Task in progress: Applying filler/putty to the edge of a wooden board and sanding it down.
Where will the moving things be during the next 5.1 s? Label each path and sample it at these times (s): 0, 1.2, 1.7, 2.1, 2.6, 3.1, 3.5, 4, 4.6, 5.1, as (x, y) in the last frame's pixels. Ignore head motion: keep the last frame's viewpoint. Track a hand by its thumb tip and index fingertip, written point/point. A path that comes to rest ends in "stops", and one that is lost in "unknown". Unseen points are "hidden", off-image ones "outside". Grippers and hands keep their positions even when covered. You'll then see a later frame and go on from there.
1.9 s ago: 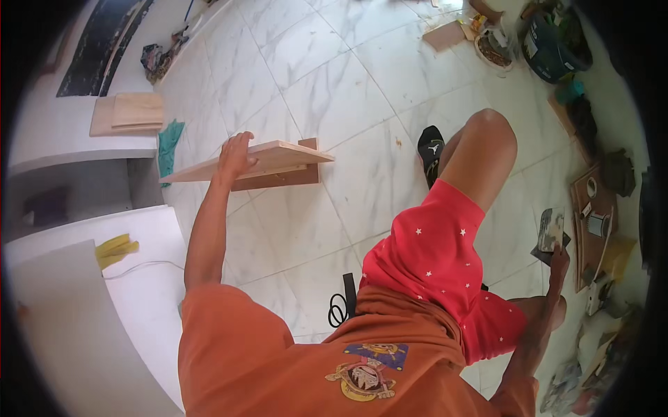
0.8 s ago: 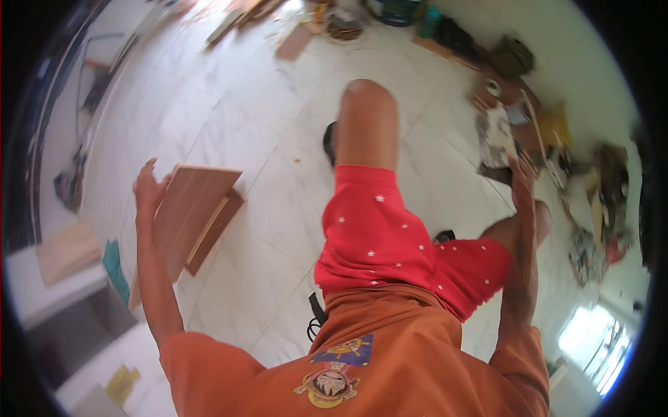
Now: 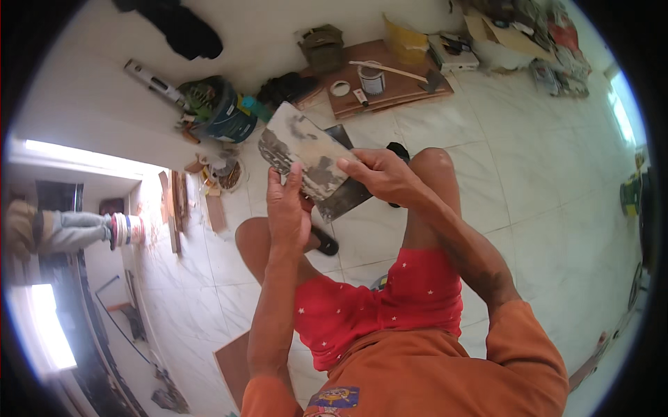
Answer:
putty-stained metal scraper: (306, 151) (329, 141) (333, 128) (332, 120) (338, 106) (347, 105) (349, 98) (352, 94) (348, 98) (348, 104)
dark metal scraper: (344, 195) (332, 167) (337, 154) (336, 146) (342, 133) (350, 132) (352, 124) (356, 120) (352, 125) (352, 131)
long wooden stick: (389, 69) (387, 76) (385, 80) (393, 82) (397, 87) (400, 87) (403, 82) (395, 76) (381, 94) (379, 99)
left hand: (296, 165)/(292, 153) (317, 139)/(324, 141) (320, 126)/(327, 127) (320, 119)/(326, 120) (326, 104)/(332, 104) (335, 101)/(343, 103) (336, 93)/(343, 94) (339, 89)/(347, 91) (337, 93)/(345, 100) (333, 96)/(342, 100)
right hand: (343, 158)/(342, 169) (415, 89)/(412, 79) (396, 82)/(394, 80) (400, 85)/(400, 84) (418, 93)/(420, 90) (423, 101)/(428, 98) (427, 102)/(432, 99) (424, 97)/(428, 93) (415, 101)/(409, 91) (412, 104)/(409, 98)

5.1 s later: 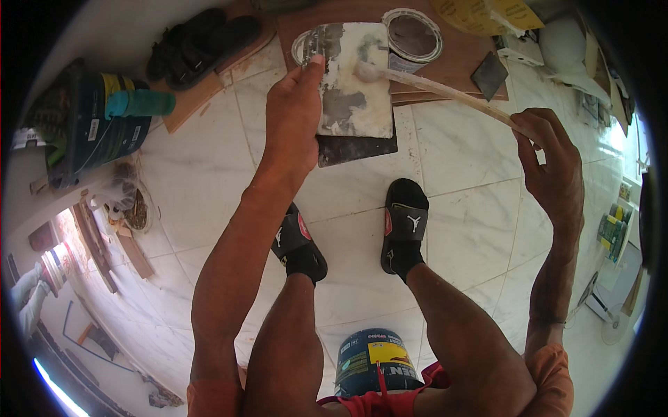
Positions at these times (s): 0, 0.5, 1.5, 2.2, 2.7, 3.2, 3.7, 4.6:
putty-stained metal scraper: (350, 79) (347, 83) (341, 84) (316, 86) (316, 104) (301, 106) (284, 102) outside
dark metal scraper: (358, 148) (355, 154) (352, 154) (332, 154) (332, 168) (321, 165) (325, 143) outside
long wooden stick: (451, 93) (446, 94) (445, 91) (473, 68) (475, 59) (482, 55) stops
white and red hardener tube: (361, 76) (361, 76) (361, 76) (361, 76) (361, 76) (361, 76) (364, 74) outside
left hand: (317, 57)/(334, 68) (315, 60)/(332, 71) (308, 63)/(326, 68) (278, 72)/(299, 77) (281, 92)/(302, 96) (266, 98)/(285, 100) (253, 117)/(270, 107) outside
right hand: (517, 131)/(518, 118) (513, 134)/(516, 122) (507, 133)/(512, 123) (513, 108)/(515, 94) (483, 61)/(482, 55) (410, 102)/(415, 82) (365, 91)/(376, 99) outside

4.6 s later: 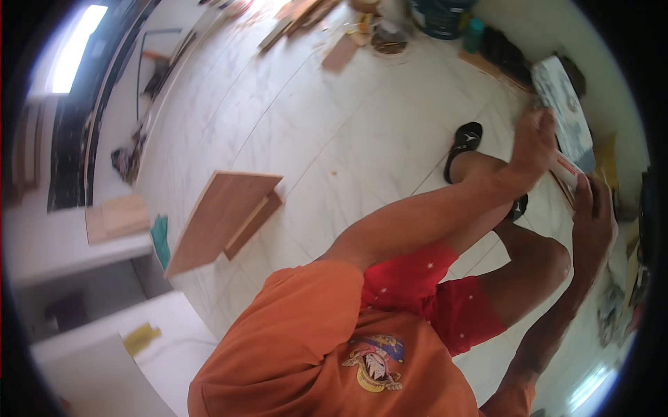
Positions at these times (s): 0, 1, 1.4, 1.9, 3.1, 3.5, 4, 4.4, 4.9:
putty-stained metal scraper: (564, 107) (484, 114) (488, 130) (487, 136) (472, 187) (482, 221) (487, 228) stops
dark metal scraper: (586, 162) (548, 171) (527, 176) (516, 186) (439, 245) (429, 275) (432, 278) stops
white and red hardener tube: (565, 167) (474, 175) (473, 189) (477, 182) (524, 282) (532, 270) (538, 267) (545, 264) (546, 263)
black tube cap: hidden (478, 191) (481, 211) (525, 238) hidden (548, 282) (554, 279) hidden hidden
left hand: (549, 112)/(553, 132) (469, 119)/(477, 138) (468, 134)/(481, 148) (468, 137)/(479, 147) (447, 157)/(459, 169) (465, 185)/(456, 211) (473, 192)/(454, 218) (477, 191)/(460, 217) (476, 190)/(461, 216)
right hand: (580, 183)/(584, 178) (489, 208)/(505, 180) (475, 220)/(498, 199) (528, 238)/(522, 218) (529, 273)/(523, 254) (522, 276)/(532, 260) (525, 276)/(540, 255) (535, 274)/(551, 253) (539, 268)/(551, 250)

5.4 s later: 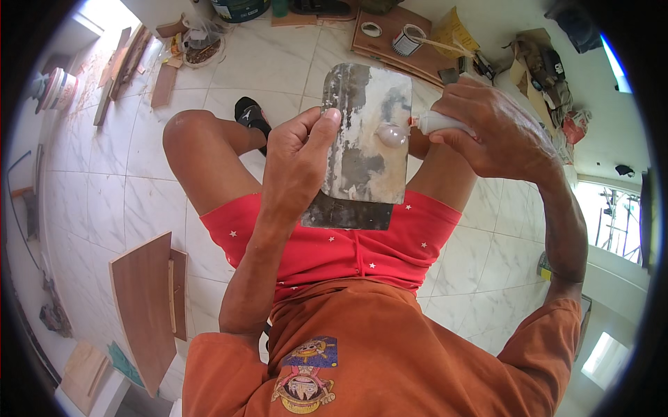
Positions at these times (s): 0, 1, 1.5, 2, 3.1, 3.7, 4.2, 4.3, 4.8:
putty-stained metal scraper: (365, 132) (364, 132) (354, 117) (335, 87) (323, 87) (321, 83) (320, 79) (316, 81) (301, 68)
dark metal scraper: (349, 214) (348, 213) (347, 197) (392, 108) (365, 119) (366, 119) (366, 117) (366, 118) (396, 107)
white and red hardener tube: (441, 124) (438, 124) (426, 144) (354, 147) (331, 145) (338, 147) (343, 148) (342, 147) (339, 129)
black tube cap: hidden hidden hidden (400, 163) (385, 169) (360, 159) (368, 163) (372, 163) (415, 187)
left hand: (331, 109)/(339, 139) (331, 110)/(335, 141) (315, 100)/(338, 108) (315, 104)/(335, 99) (301, 98)/(319, 98) (303, 99)/(319, 118) (308, 97)/(319, 114) (306, 98)/(319, 116) (293, 111)/(319, 124)
right hand: (441, 137)/(445, 117) (442, 134)/(447, 116) (430, 152)/(427, 133) (365, 161)/(377, 130) (381, 175)/(377, 156) (363, 174)/(364, 150) (372, 172)/(384, 151) (375, 173)/(388, 154) (424, 201)/(431, 189)

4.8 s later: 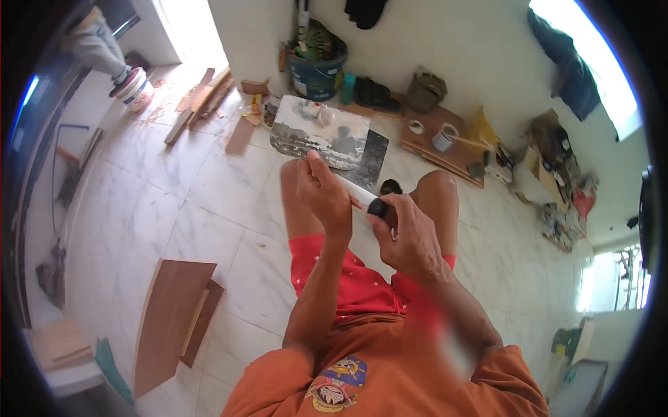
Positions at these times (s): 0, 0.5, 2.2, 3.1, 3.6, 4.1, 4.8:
putty-stained metal scraper: (319, 132) (282, 126) (193, 212) (206, 231) (198, 229) (173, 229) (161, 213)
dark metal scraper: (371, 160) (338, 147) (219, 240) (209, 257) (204, 262) (203, 241) (192, 216)
white and red hardener tube: (356, 195) (327, 191) (401, 143) stops
black tube cap: (378, 208) (355, 198) (434, 166) hidden hidden hidden hidden
dark blue paint bucket with yellow label: (335, 241) (335, 241) (335, 241) (268, 289) (241, 282) (253, 283) (253, 283)
left hand: (311, 153)/(327, 167) (278, 152)/(294, 160) (174, 220)/(181, 216) (190, 238)/(202, 238) (182, 233)/(194, 233) (163, 246)/(169, 235) (156, 235)/(162, 222)
right hand: (375, 209)/(387, 209) (357, 198)/(367, 194) (427, 176)/(423, 181) (324, 304)/(340, 306) (295, 287)/(306, 293) (339, 148)/(343, 152) (189, 249)/(191, 245)

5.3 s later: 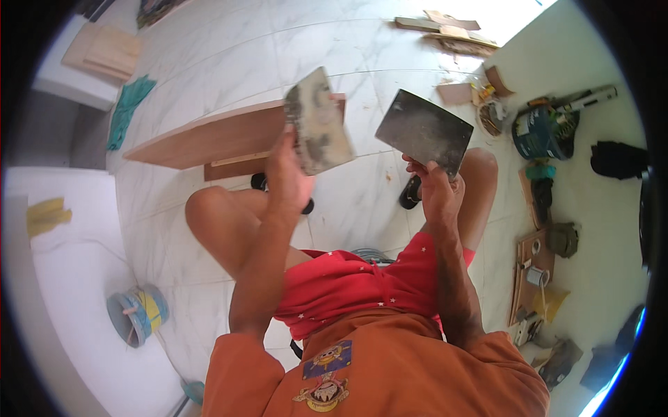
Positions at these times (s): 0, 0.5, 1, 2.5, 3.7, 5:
putty-stained metal scraper: (318, 121) (308, 116) (341, 136) (316, 120) (329, 118) (333, 127)
dark metal scraper: (424, 131) (438, 149) (448, 166) (459, 184) (382, 166) (388, 132)
left hand: (290, 126)/(309, 114) (278, 113)/(292, 106) (316, 127)/(330, 124) (297, 120)/(304, 116) (319, 142)/(314, 126) (321, 136)/(322, 128)
right hand: (435, 159)/(421, 150) (464, 158)/(444, 141) (464, 171)/(440, 142) (459, 166)/(437, 142) (385, 167)/(383, 147) (402, 144)/(385, 129)

